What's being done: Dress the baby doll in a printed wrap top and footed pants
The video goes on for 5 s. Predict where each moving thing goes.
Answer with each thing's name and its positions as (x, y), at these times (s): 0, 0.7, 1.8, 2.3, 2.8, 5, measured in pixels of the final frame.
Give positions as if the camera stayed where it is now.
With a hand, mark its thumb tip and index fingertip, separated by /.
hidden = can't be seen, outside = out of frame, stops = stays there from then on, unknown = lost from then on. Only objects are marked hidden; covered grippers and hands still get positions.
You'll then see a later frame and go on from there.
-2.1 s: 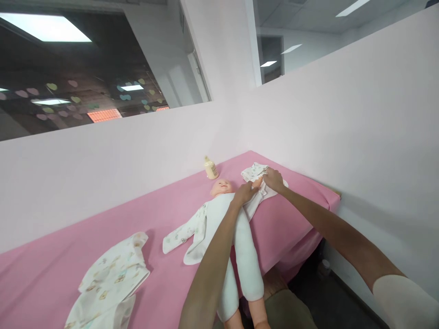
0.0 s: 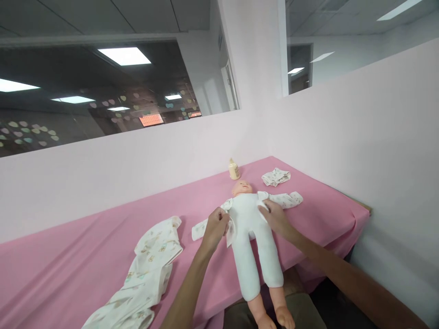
left hand: (227, 215)/(223, 220) (229, 233)/(228, 225) (234, 201)/(234, 202) (235, 198)/(237, 201) (234, 198)/(237, 198) (239, 198)/(239, 204)
right hand: (260, 208)/(266, 214) (257, 226)/(258, 223) (250, 196)/(250, 197) (257, 196)/(254, 200) (257, 188)/(259, 194) (244, 205)/(237, 204)

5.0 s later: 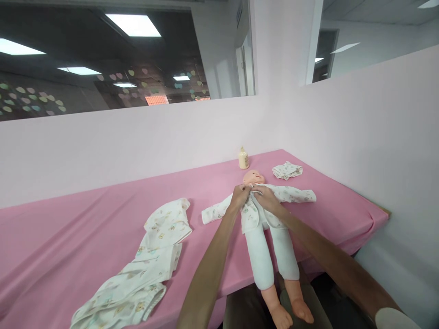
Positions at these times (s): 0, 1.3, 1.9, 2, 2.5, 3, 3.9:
left hand: (251, 187)/(251, 193) (243, 196)/(245, 196) (249, 196)/(252, 200) (252, 196)/(254, 201) (252, 199)/(257, 200) (253, 194)/(257, 196) (248, 214)/(249, 216)
right hand: (256, 194)/(249, 192) (266, 193)/(264, 197) (261, 192)/(257, 195) (260, 193)/(255, 197) (259, 197)/(254, 199) (260, 204)/(251, 200) (273, 216)/(268, 217)

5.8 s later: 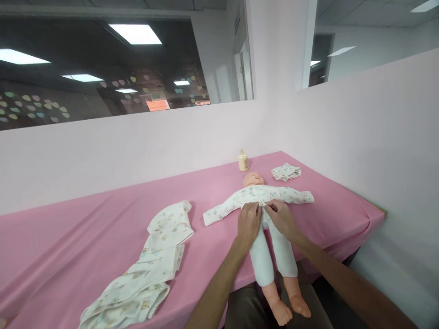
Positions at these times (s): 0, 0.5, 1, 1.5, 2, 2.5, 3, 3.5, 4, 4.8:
baby doll: (263, 219) (263, 219) (263, 219) (263, 219) (263, 219) (263, 219) (263, 219) (263, 220) (256, 207) (255, 205)
printed wrap top: (259, 199) (259, 200) (258, 200) (260, 198) (261, 199) (260, 201) (265, 202) (265, 199) (261, 188) (256, 192)
left hand: (258, 208)/(261, 213) (257, 208)/(260, 211) (259, 209)/(262, 212) (259, 205)/(261, 216) (257, 205)/(259, 215) (257, 218)/(255, 215) (249, 221)/(246, 217) (246, 198)/(250, 201) (242, 187)/(246, 189) (241, 202)/(234, 199)
right hand: (266, 206)/(264, 211) (266, 205)/(265, 209) (266, 208)/(260, 211) (264, 210)/(258, 216) (265, 212)/(257, 207) (273, 227)/(268, 215) (292, 188)/(292, 191) (272, 187)/(281, 194) (263, 181)/(272, 184) (289, 177)/(287, 179)

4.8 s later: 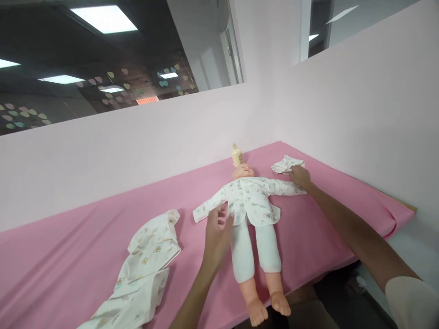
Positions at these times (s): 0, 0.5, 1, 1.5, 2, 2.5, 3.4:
printed footed pants: (287, 164) (297, 180) (301, 182) (299, 239) hidden hidden hidden
left hand: (232, 214)/(226, 209) (273, 304)/(256, 281) (262, 307)/(246, 281) (278, 305)/(244, 265) (253, 282)/(245, 242) unknown
right hand: (291, 173)/(290, 175) (306, 185)/(305, 185) (308, 188)/(307, 191) (317, 195)/(308, 196) (297, 305)/(262, 287) unknown

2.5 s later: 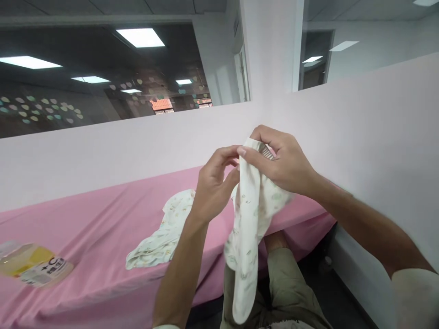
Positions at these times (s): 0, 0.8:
printed footed pants: (252, 215) (272, 255)
left hand: (243, 161)/(237, 145) (260, 220)/(263, 196)
right hand: (243, 149)/(251, 157) (269, 215)/(267, 223)

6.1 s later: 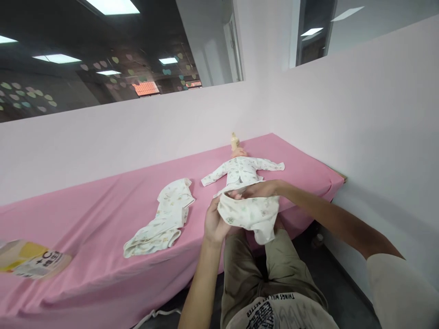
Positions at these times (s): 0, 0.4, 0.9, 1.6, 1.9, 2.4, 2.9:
printed footed pants: (250, 210) (241, 236) (243, 232) (246, 226) (251, 233) (247, 227) (246, 214)
left hand: (225, 196)/(231, 194) (222, 234)/(221, 225) unknown

